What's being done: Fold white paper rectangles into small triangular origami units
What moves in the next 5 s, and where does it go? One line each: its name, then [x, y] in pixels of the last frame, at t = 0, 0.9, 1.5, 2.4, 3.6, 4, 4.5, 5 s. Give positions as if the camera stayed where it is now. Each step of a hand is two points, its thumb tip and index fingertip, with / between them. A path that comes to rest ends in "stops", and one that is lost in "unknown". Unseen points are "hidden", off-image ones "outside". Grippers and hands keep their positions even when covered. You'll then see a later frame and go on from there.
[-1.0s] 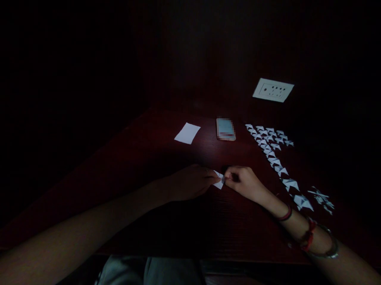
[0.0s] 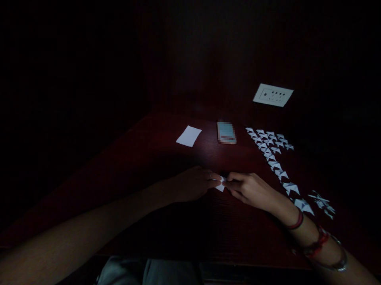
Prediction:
right hand: [232, 189]/[224, 187] [230, 184]/[224, 181] [228, 183]/[225, 184] [231, 188]/[223, 188] [230, 182]/[225, 183] [228, 180]/[224, 182] stops

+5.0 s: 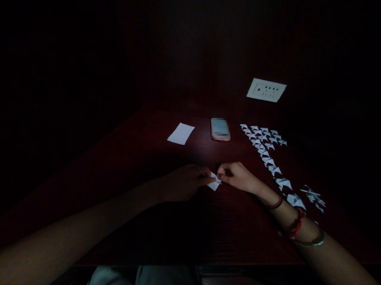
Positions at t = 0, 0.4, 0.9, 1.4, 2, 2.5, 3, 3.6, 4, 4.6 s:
left hand: [198, 185]/[218, 180] [201, 185]/[217, 182] [200, 186]/[215, 181] [196, 183]/[216, 182] [196, 181]/[216, 184] [205, 188]/[216, 179] [204, 183]/[208, 183] [207, 187]/[210, 184] [207, 181]/[210, 180] [208, 181]/[215, 171]
right hand: [223, 177]/[219, 179] [222, 176]/[219, 178] [218, 173]/[218, 175] [226, 185]/[217, 183] [232, 181]/[224, 181] [224, 189]/[218, 186] [220, 190]/[215, 187] [222, 188]/[217, 187] [220, 188]/[216, 182] [222, 178]/[224, 183]

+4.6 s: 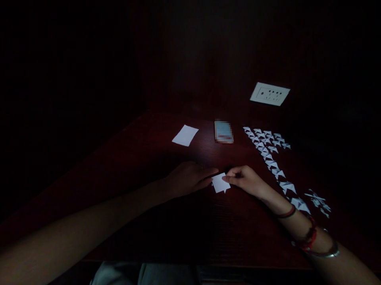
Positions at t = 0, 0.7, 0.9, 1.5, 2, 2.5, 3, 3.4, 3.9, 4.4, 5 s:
left hand: [211, 181]/[218, 172] [210, 195]/[218, 189] [210, 195]/[218, 187] [208, 193]/[218, 184] [210, 195]/[218, 185] [212, 199]/[223, 189] [214, 199]/[225, 190] [214, 196]/[224, 190] [209, 188]/[221, 187] [204, 184]/[219, 186] [203, 184]/[220, 185]
right hand: [224, 179]/[227, 184] [234, 193]/[230, 197] [239, 193]/[232, 199] [229, 190]/[221, 185] [230, 187]/[223, 186] [226, 183]/[223, 186] [226, 182]/[224, 185] [225, 182]/[222, 184] [233, 188]/[220, 189] stops

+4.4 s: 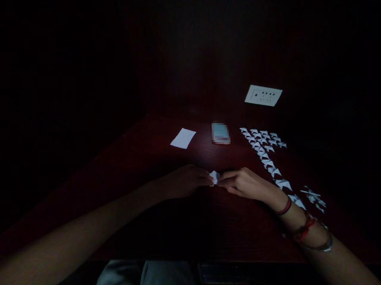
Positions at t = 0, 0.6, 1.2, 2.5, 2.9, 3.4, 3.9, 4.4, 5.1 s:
left hand: [201, 185]/[216, 186] [200, 185]/[217, 185] [196, 183]/[214, 185] [196, 182]/[215, 182] [196, 183]/[217, 182] [199, 187]/[218, 184] [206, 193]/[221, 187] [202, 188]/[218, 186] [201, 186]/[216, 183]
right hand: [227, 188]/[218, 189] [229, 186]/[218, 187] [230, 188]/[220, 190] [225, 183]/[217, 180] [223, 178]/[220, 181] [221, 178]/[220, 181] [221, 178]/[221, 181] [226, 177]/[221, 178] [228, 184]/[219, 187]

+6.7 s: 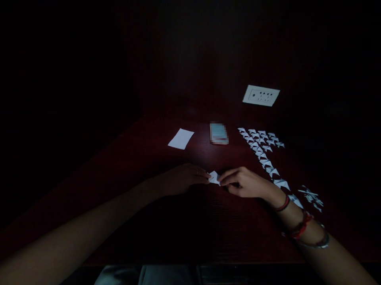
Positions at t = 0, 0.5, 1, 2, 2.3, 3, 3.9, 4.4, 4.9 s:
small folded white origami paper: [214, 178] [216, 179] [218, 181] [217, 183] [218, 183] [219, 184] [219, 184] stops
left hand: [193, 182]/[212, 184] [199, 186]/[215, 184] [202, 189]/[217, 186] [204, 191]/[218, 186] [202, 192]/[218, 187] [203, 190]/[220, 184] [203, 187]/[218, 183] stops
right hand: [230, 187]/[220, 190] [224, 174]/[217, 168] [221, 175]/[217, 171] [223, 181]/[217, 185] [224, 182]/[219, 185] [229, 185]/[222, 187] [231, 185]/[225, 185] [230, 181]/[228, 182] [226, 184]/[220, 179]

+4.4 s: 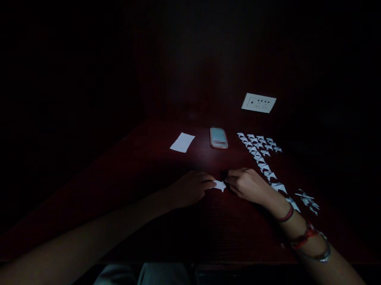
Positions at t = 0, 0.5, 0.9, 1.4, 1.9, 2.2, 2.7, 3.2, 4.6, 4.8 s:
small folded white origami paper: [220, 185] [219, 185] [219, 179] [220, 180] [221, 173] [220, 172] [221, 172] [219, 175] [278, 156] [276, 154]
left hand: [205, 191]/[218, 186] [204, 192]/[219, 184] [209, 189]/[216, 182] [199, 176]/[207, 175] [191, 169]/[198, 170] [191, 169]/[198, 170] [191, 169]/[198, 170] [191, 169]/[199, 170] [259, 145]/[262, 140] [258, 146]/[262, 143]
right hand: [231, 185]/[229, 186] [227, 187]/[221, 183] [228, 176]/[219, 174] [217, 185]/[220, 163] [225, 177]/[217, 152] [224, 176]/[216, 157] [228, 176]/[217, 161] [225, 180]/[221, 174] [285, 159]/[278, 155] [281, 158]/[274, 154]

